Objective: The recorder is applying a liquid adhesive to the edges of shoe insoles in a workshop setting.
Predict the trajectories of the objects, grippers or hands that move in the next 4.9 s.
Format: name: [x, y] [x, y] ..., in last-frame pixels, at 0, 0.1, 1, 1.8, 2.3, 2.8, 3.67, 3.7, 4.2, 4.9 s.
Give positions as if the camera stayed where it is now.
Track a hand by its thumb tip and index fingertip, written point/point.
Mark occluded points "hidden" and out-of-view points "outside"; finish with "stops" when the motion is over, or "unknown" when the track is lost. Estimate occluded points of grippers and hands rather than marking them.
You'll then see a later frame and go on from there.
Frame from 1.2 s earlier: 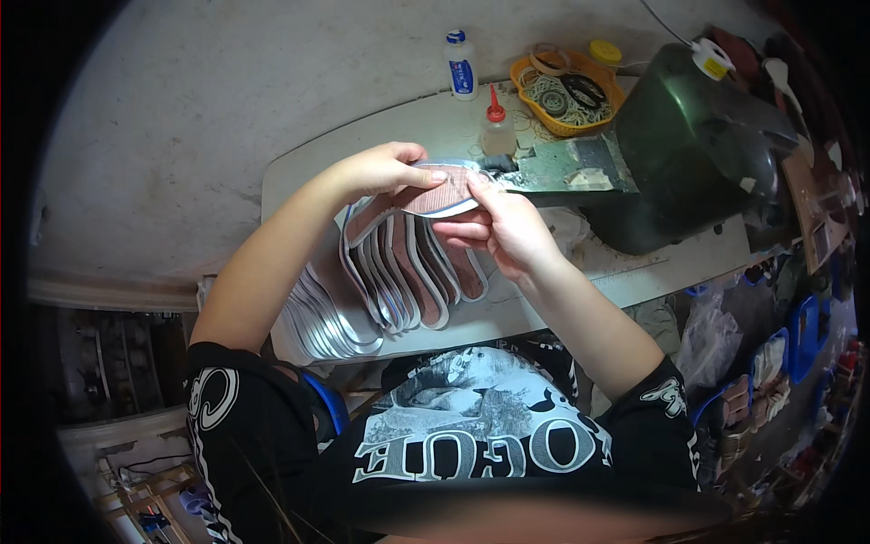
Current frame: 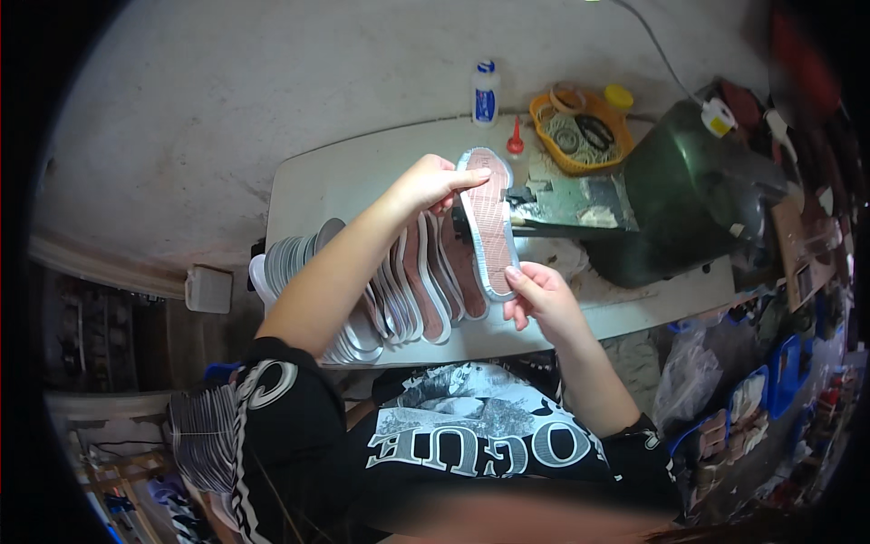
pink insole with silver edging: [488, 224] [485, 211] [446, 255] [438, 260] stops
pink insole with silver edging: [420, 277] [420, 277] [413, 291] [394, 311] [484, 312] [488, 294] [497, 230] [498, 229] [487, 192] [464, 184]
left hand: [489, 175]/[465, 194] [480, 168]/[465, 188] [389, 258]/[401, 249] [371, 276]/[357, 256] [485, 255]/[492, 224] [487, 249]/[488, 220] [480, 166]/[479, 163] [483, 163]/[482, 162] [491, 204]/[505, 162] [484, 205]/[468, 185]
right hand: [511, 270]/[498, 284] [500, 261]/[493, 277] [472, 299]/[479, 309] [451, 349]/[472, 347] [489, 283]/[466, 272] [487, 325]/[481, 327] [519, 281]/[497, 292] [516, 282]/[494, 294] [505, 232]/[482, 233] [505, 217]/[476, 224]

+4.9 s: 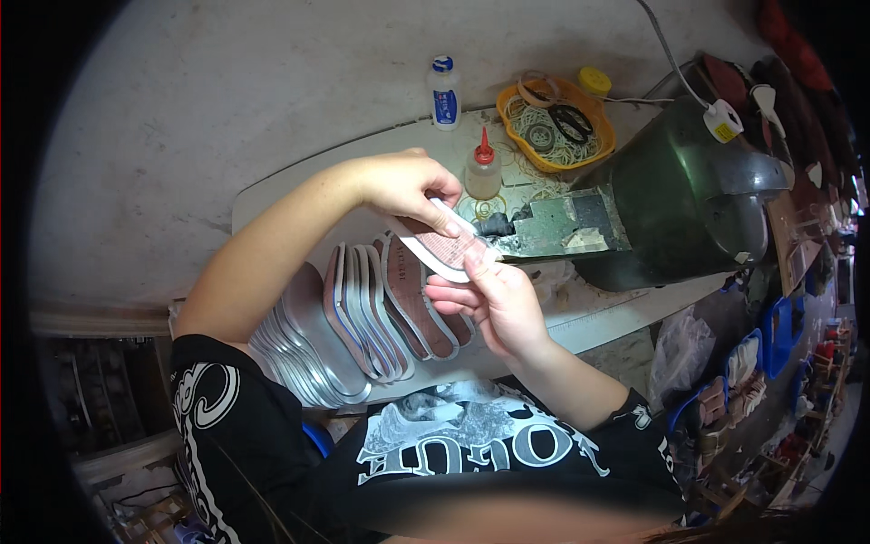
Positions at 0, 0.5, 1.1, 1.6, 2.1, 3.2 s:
pink insole with silver edging: [424, 230] [393, 268] [462, 305] [452, 253] [443, 237] [413, 296]
left hand: [451, 240]/[430, 215] [445, 241]/[420, 242] [454, 234]/[440, 269] [443, 187]/[424, 219] [453, 238]/[451, 226] [448, 249]/[425, 259]
right hand: [477, 253]/[445, 261] [478, 243]/[451, 250] [487, 313]/[471, 315] [469, 298]/[455, 292] [446, 297]/[429, 300] [460, 264]/[440, 281]

